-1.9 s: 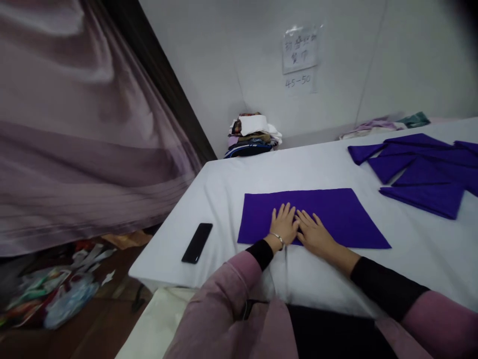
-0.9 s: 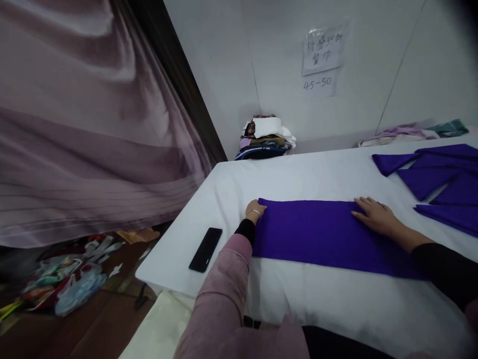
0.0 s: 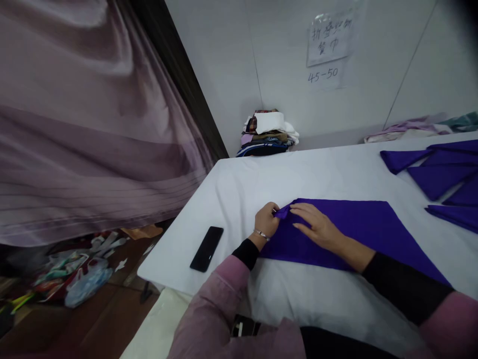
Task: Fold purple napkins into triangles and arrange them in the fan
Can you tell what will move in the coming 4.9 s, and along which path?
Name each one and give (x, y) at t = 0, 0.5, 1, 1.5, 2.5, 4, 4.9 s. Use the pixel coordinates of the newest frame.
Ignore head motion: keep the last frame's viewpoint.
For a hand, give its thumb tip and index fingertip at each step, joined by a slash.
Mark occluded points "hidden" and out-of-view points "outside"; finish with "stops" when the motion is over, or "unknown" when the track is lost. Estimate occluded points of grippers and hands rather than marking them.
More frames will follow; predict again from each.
purple cloth napkin: (347, 232) (351, 237) (352, 239) (354, 241) (357, 244) (328, 251) (328, 163)
left hand: (279, 214)/(280, 212) (290, 230)/(292, 221) (294, 231)/(298, 227) (295, 232)/(299, 232) (295, 229)/(300, 229) (270, 223)/(275, 220) (243, 144)/(243, 150)
right hand: (298, 223)/(291, 212) (298, 228)/(290, 226) (302, 230)/(293, 229) (302, 225)/(295, 225) (301, 225)/(300, 229) (360, 204)/(357, 204) (426, 147)/(418, 145)

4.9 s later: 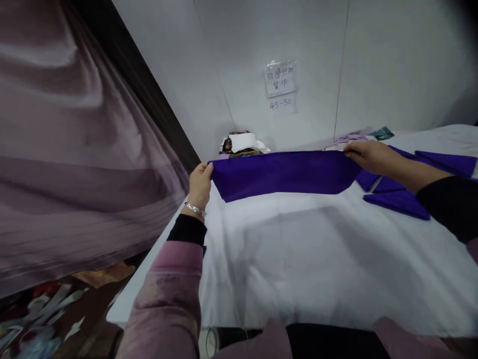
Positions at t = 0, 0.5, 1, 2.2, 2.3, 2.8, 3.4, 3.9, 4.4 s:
purple cloth napkin: (284, 174) (289, 185) (302, 212) (305, 225) (305, 225) (305, 225) (301, 227) (307, 227) (306, 225)
left hand: (216, 166)/(217, 170) (234, 172)/(232, 176) (241, 228)/(244, 229) (270, 220)/(265, 210) (271, 219)/(264, 210) (271, 218)/(265, 210) (364, 256)/(357, 245) (367, 240)/(367, 245) (373, 241)/(378, 244)
right hand: (346, 156)/(342, 155) (339, 159)/(335, 160) (375, 222)/(362, 221) (263, 222)/(267, 209) (277, 219)/(280, 207) (352, 201)/(351, 195) (386, 243)/(389, 247) (389, 245)/(398, 250) (388, 246)/(394, 250)

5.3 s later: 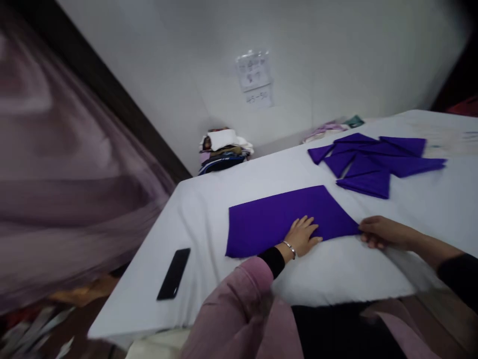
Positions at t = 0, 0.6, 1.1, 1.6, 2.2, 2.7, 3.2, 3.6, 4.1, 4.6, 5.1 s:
left hand: (319, 238)/(317, 226) (237, 220)/(231, 213) (245, 215)/(239, 208) (245, 216)/(239, 208) (290, 210)/(280, 198) (232, 212)/(225, 208) (228, 244)/(224, 243) (236, 253)/(231, 257) (231, 254)/(230, 258) (234, 251)/(230, 257) (237, 229)/(234, 231)

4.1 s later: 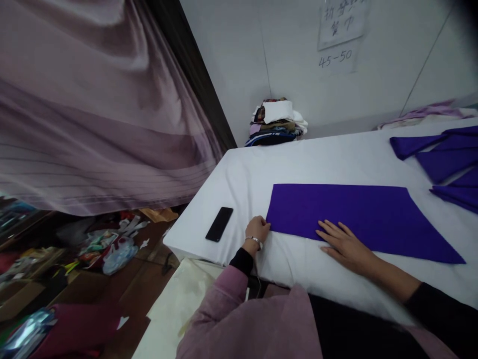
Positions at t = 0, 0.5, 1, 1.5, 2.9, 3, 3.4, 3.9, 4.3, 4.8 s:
purple cloth napkin: (348, 216) (346, 215) (357, 211) (363, 207) (378, 219) (378, 219) (374, 220) (374, 218) (374, 217) (370, 212)
left hand: (268, 224)/(266, 227) (271, 222)/(267, 226) (283, 204)/(279, 204) (411, 246)/(413, 230) (348, 203)/(346, 194) (337, 189)/(336, 182) (327, 181)/(329, 173) (327, 183)/(331, 176) (330, 181)/(329, 178) (324, 186)/(320, 187)
right hand: (322, 249)/(314, 233) (321, 248)/(313, 232) (305, 225)/(302, 205) (404, 203)/(383, 205) (413, 217)/(417, 201) (413, 216)/(417, 201) (414, 217)/(415, 202) (414, 218)/(415, 203) (424, 224)/(421, 206) (422, 228)/(413, 211)

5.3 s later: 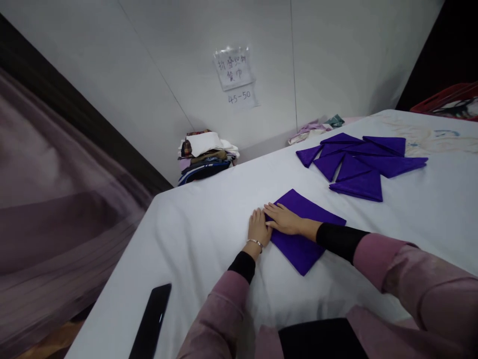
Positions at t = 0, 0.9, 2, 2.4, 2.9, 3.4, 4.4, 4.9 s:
left hand: (271, 224)/(267, 211) (276, 224)/(266, 213) (296, 245)/(284, 228) (296, 245)/(283, 227) (319, 281)/(304, 248) (279, 246)/(275, 228) (279, 227)/(273, 213) (278, 215)/(268, 205)
right hand: (266, 224)/(262, 210) (285, 204)/(283, 191) (343, 221)/(346, 220) (338, 217)/(340, 221) (322, 239)/(315, 223) (298, 275)/(287, 244) (307, 312)/(291, 272) (308, 314)/(291, 274)

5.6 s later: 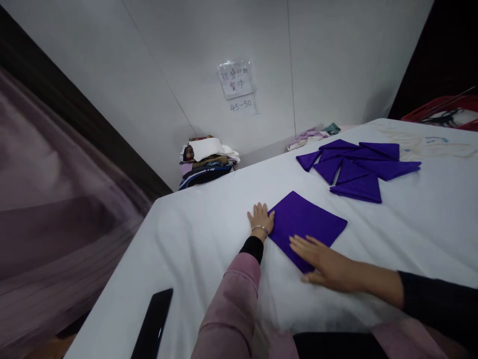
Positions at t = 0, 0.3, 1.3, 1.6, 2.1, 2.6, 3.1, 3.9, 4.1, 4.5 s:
right hand: (301, 280)/(286, 245) (265, 224)/(264, 208) (278, 223)/(276, 207) (314, 212)/(314, 198) (294, 247)/(288, 225) (309, 303)/(293, 262) (316, 295)/(297, 261) (268, 214)/(267, 203) (277, 202)/(278, 192) (280, 195)/(284, 185)

